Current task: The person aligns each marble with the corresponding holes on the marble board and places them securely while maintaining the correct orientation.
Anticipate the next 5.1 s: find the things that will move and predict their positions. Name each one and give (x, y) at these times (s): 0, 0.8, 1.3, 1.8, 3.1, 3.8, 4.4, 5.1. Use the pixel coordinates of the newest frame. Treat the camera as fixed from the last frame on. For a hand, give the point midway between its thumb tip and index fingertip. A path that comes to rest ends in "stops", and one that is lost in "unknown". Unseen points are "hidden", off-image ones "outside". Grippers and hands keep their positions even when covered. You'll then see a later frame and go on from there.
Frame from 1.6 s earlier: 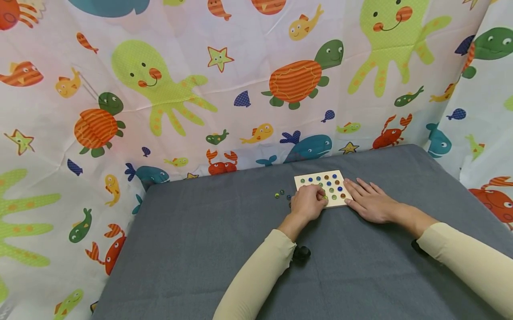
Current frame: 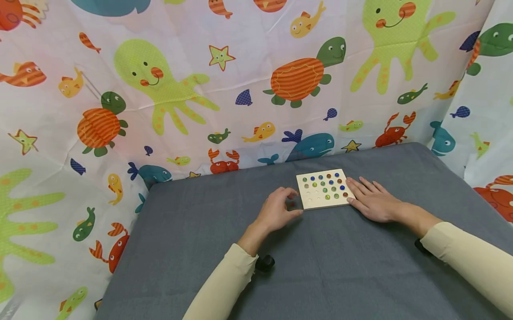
reddish-brown glass marble: (293, 204) (293, 204) (293, 203) (293, 203) (300, 198) (309, 193) (315, 191) (316, 191)
left hand: (301, 202) (294, 204) (295, 203) (295, 203) (303, 198) (311, 192) (317, 190) (318, 190)

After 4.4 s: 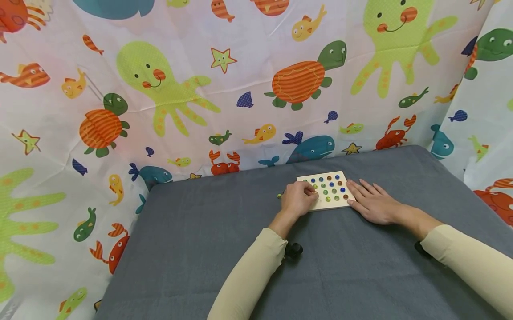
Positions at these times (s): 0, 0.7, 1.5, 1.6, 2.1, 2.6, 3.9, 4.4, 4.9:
left hand: (317, 193) (318, 192) (318, 194) (316, 194) (302, 198) (291, 199) (294, 199) stops

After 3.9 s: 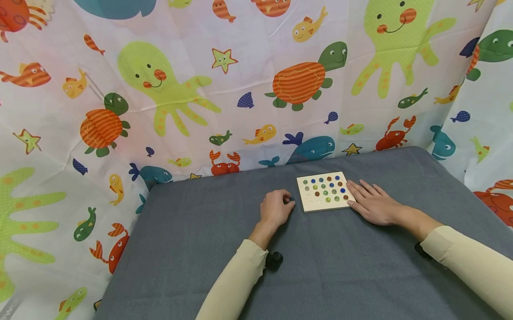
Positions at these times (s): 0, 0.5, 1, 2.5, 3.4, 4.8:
blue-green glass marble: (292, 200) (292, 200) (294, 199) (316, 200) stops
left hand: (294, 199) (294, 199) (296, 198) (319, 199) (320, 199) (282, 195)

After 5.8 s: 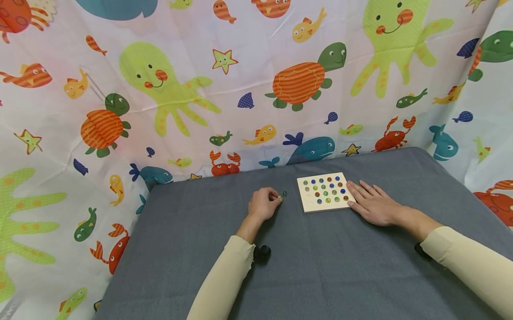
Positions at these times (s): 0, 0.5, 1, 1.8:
lime-green glass marble: (281, 197) (280, 197) (288, 195) (303, 193)
left hand: (282, 197) (282, 197) (291, 194) (306, 193)

